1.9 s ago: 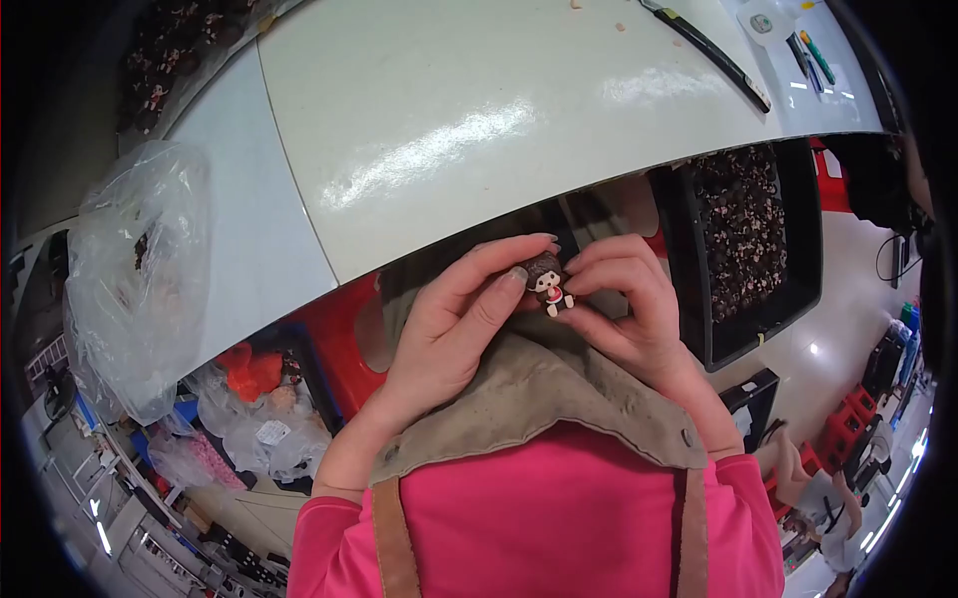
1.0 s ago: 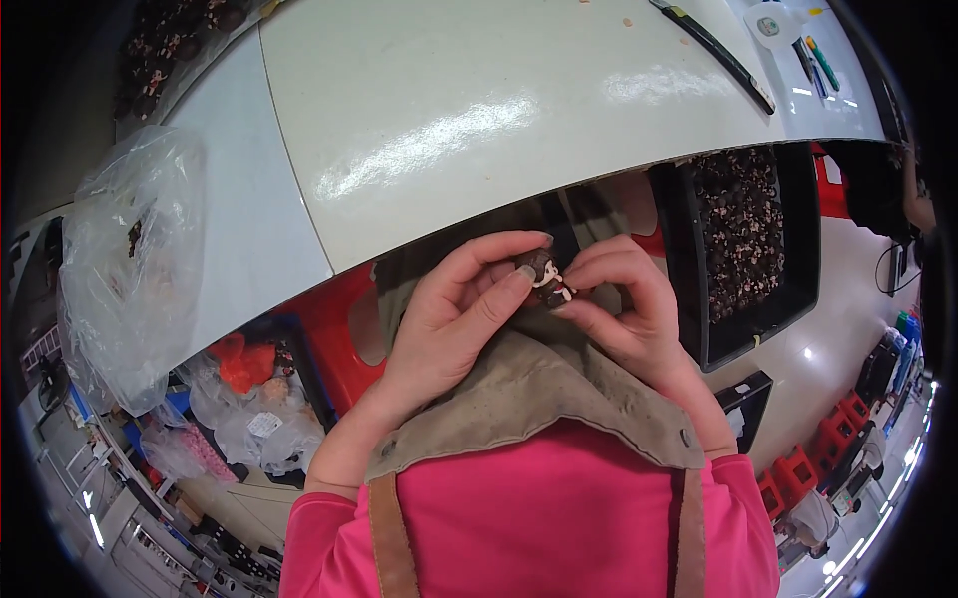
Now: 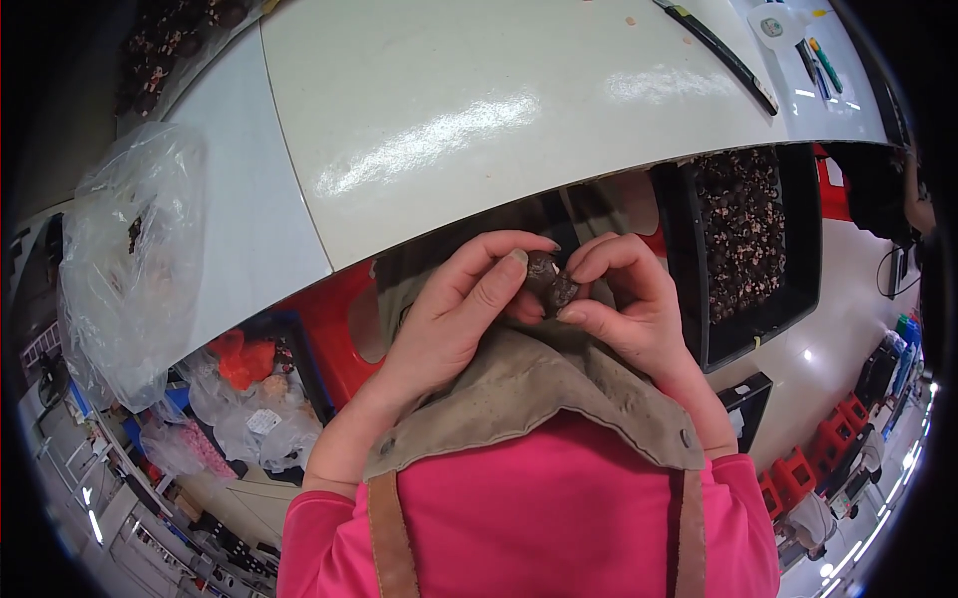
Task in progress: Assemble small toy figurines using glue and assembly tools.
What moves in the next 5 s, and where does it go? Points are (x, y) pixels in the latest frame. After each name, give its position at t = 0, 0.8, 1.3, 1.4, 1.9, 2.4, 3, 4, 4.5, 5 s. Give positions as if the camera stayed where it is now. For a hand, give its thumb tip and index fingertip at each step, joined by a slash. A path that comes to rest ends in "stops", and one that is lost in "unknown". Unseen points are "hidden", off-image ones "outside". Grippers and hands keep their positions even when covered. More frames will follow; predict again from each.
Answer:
brown monkey figurine: (551, 281) (535, 278) (526, 285) (527, 290) (548, 276) (548, 274) (721, 186) hidden hidden hidden
left hand: (517, 263)/(539, 244) (507, 255)/(536, 246) (495, 253)/(531, 255) (494, 257)/(528, 260) (518, 239)/(554, 248) (509, 243)/(542, 241) (527, 254)/(554, 230) outside unknown
right hand: (561, 321)/(581, 275) (568, 285)/(571, 272) (549, 309)/(557, 273) (531, 329)/(546, 276) (556, 314)/(571, 264) (556, 312)/(569, 265) (720, 194)/(727, 192) unknown

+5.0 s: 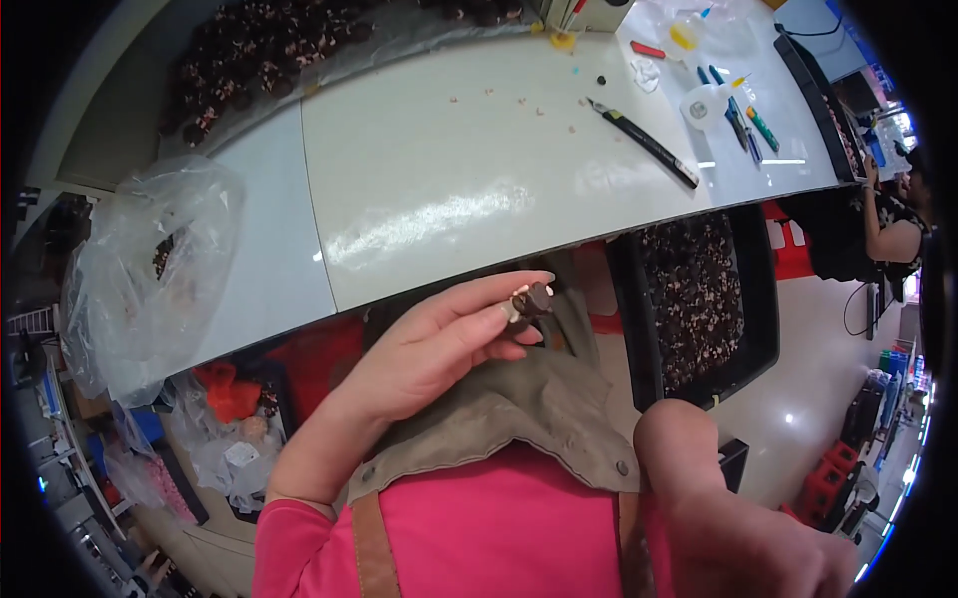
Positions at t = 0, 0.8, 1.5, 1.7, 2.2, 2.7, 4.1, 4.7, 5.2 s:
brown monkey figurine: (528, 303) (525, 335) (525, 337) (528, 339) (528, 330) (470, 199) (439, 198) (477, 211) (463, 204)
tiny peach figurine part: hidden hidden hidden hidden hidden hidden (503, 192) (522, 203) (512, 206)
left hand: (503, 306)/(539, 278) (507, 332)/(524, 304) (503, 330)/(524, 304) (509, 334)/(529, 302) (517, 342)/(529, 299) (468, 213)/(471, 159) (473, 188)/(475, 173) (509, 199)/(506, 193) (496, 194)/(494, 202)

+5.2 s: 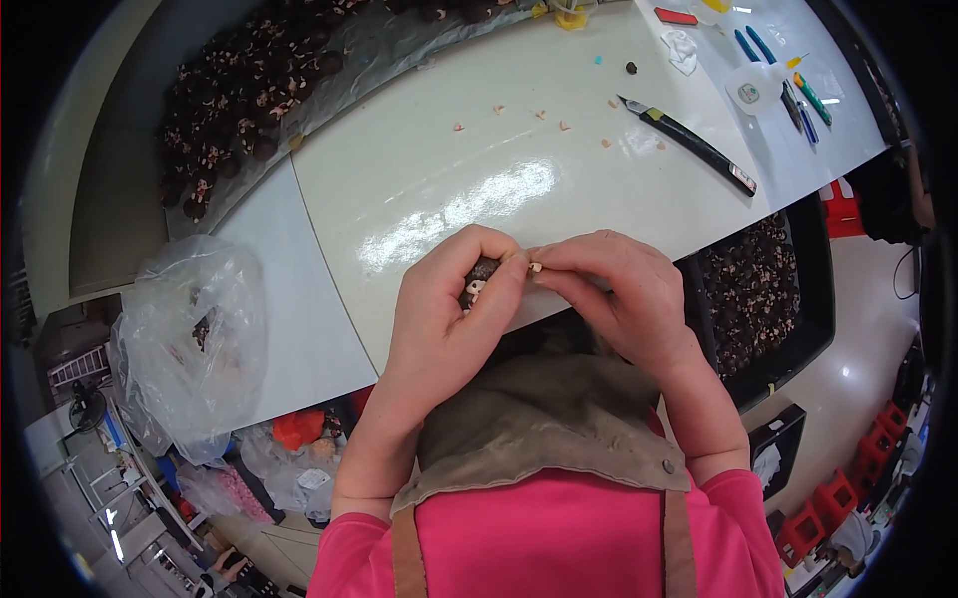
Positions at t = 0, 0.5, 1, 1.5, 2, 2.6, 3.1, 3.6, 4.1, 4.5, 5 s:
brown monkey figurine: (477, 284) (474, 288) (492, 265) hidden hidden hidden hidden (478, 280) hidden hidden hidden
black craft knife: (690, 142) (690, 142) (690, 142) (690, 142) (715, 148) (607, 241) (601, 223) (640, 254) (641, 287) (621, 280) (619, 285)
tiny peach figurine part: (534, 268) (538, 258) (542, 266) (553, 248) (564, 232) (556, 234) (538, 246) (538, 241) (555, 228) stops
left hand: (512, 265)/(512, 272) (510, 270)/(522, 267) (534, 254)/(542, 262) (567, 242)/(557, 231) (521, 257)/(522, 239) (538, 245)/(537, 234) (525, 255)/(521, 235) (500, 282)/(514, 257) (516, 288)/(548, 246) (518, 281)/(547, 235) (520, 281)/(546, 234)
right hand: (547, 279)/(554, 259) (545, 265)/(554, 253) (562, 268)/(566, 251) (686, 170)/(688, 135) (713, 158)/(711, 126) (602, 245)/(599, 219) (579, 235)/(579, 213) (623, 265)/(612, 229) (644, 284)/(630, 235) (631, 280)/(615, 231) (629, 285)/(610, 235)

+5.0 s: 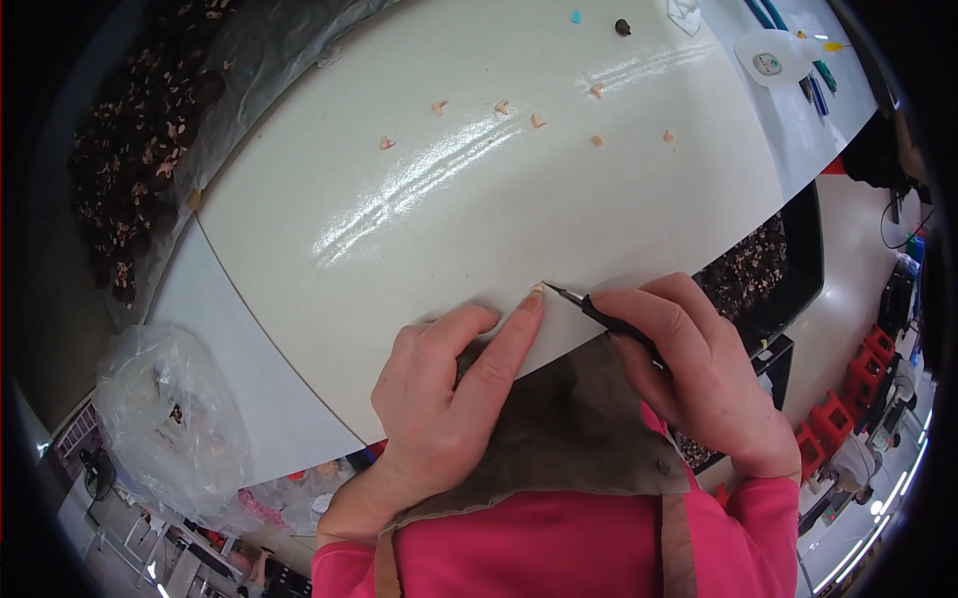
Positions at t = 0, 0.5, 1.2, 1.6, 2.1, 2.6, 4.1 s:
black craft knife: (615, 323) (613, 323) (589, 301) (588, 304) (587, 301) (589, 300) (579, 305)
left hand: (497, 352)/(525, 304) (510, 327)/(522, 295) (524, 314)/(532, 298) stops
right hand: (632, 346)/(613, 300) (632, 350)/(610, 303) (644, 349)/(618, 306) (647, 351)/(615, 310) (644, 348)/(614, 309) (645, 347)/(619, 307) (635, 365)/(604, 311)

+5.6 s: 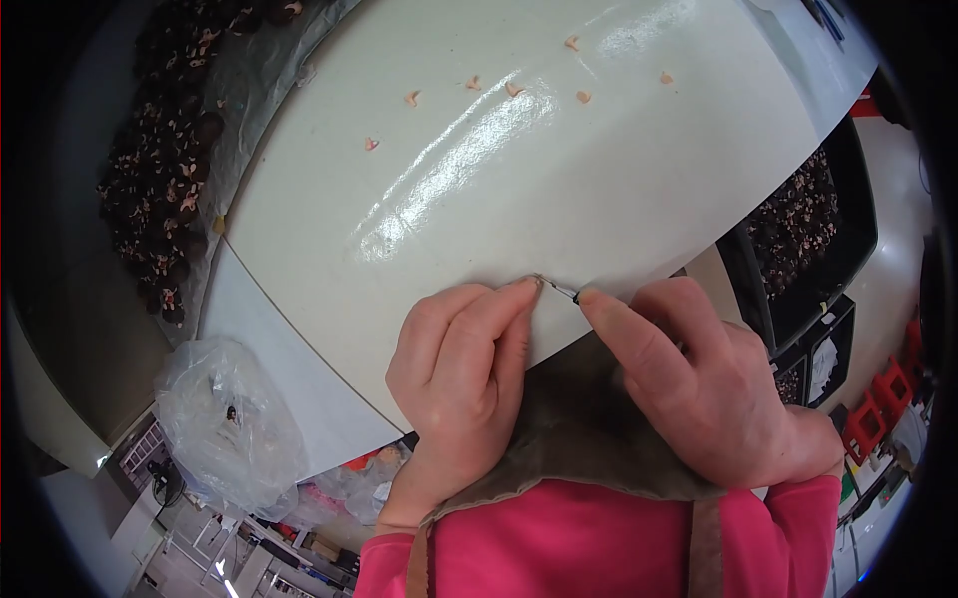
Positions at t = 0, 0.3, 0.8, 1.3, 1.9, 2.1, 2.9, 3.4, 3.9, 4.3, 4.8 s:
black craft knife: (573, 296) (571, 300) (568, 302) (580, 317) (745, 286) (783, 276) (695, 52) (550, 10) (596, 10) outside (625, 21)
tiny peach figurine part: (537, 280) (538, 280) (535, 283) (510, 269) (434, 197) stops
tiny peach figurine part: (572, 43) (572, 43) (572, 43) (572, 43) (572, 43) (572, 43) (572, 43) (577, 51) (583, 59) (581, 63) (588, 65)
left hand: (517, 301)/(519, 290) (516, 297)/(518, 288) (514, 308)/(518, 290) (508, 304)/(507, 291) (369, 306)/(360, 288) (434, 292)/(425, 259) (509, 338)/(507, 327) (492, 339)/(486, 333) (493, 348)/(483, 343) stops
right hand: (649, 359)/(597, 300) (640, 366)/(594, 302) (629, 371)/(590, 307) (642, 382)/(605, 327) (745, 301)/(744, 243) (772, 279)/(773, 224) (688, 70)/(686, 39) (556, 31)/(554, 4) (591, 45)/(605, 34) (599, 37)/(615, 31) (612, 57)/(603, 30)

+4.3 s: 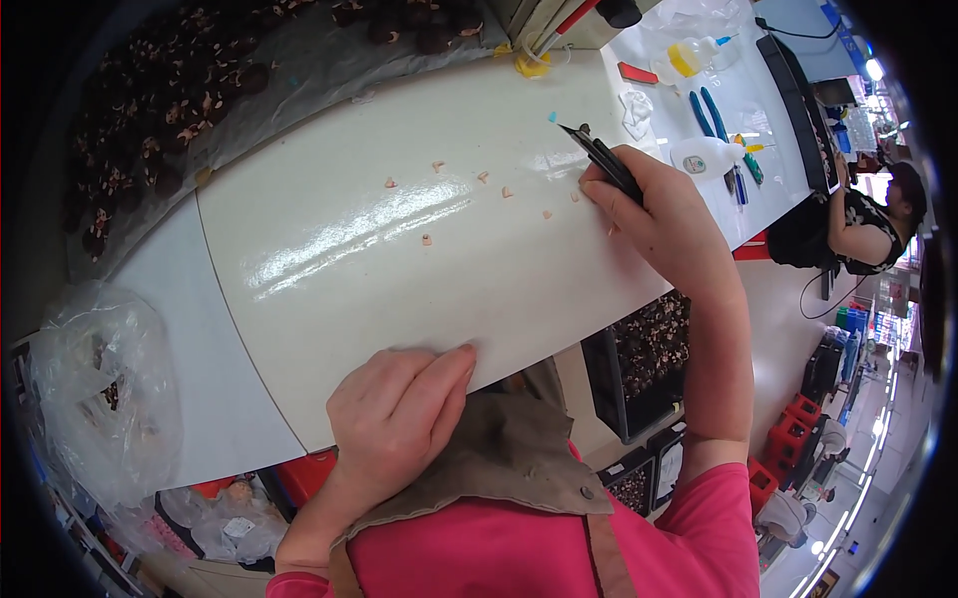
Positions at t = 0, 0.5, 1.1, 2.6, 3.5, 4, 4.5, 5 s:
black craft knife: (609, 164) (615, 184) (599, 186) (505, 160) (510, 142) (495, 152) (489, 144) (495, 127)
tiny peach figurine part: (506, 193) (506, 193) (506, 193) (490, 189) (477, 205) stops
left hand: (455, 367)/(462, 357) (455, 365)/(462, 355) (448, 367)/(455, 358) (433, 375)/(443, 358) (433, 383)/(440, 366) stops
right hand: (596, 187)/(603, 185) (599, 201)/(599, 183) (585, 207)/(592, 194) (499, 183)/(514, 166) (500, 165)/(516, 147) (487, 175)/(498, 156) (482, 162)/(506, 153) (482, 152)/(506, 141)

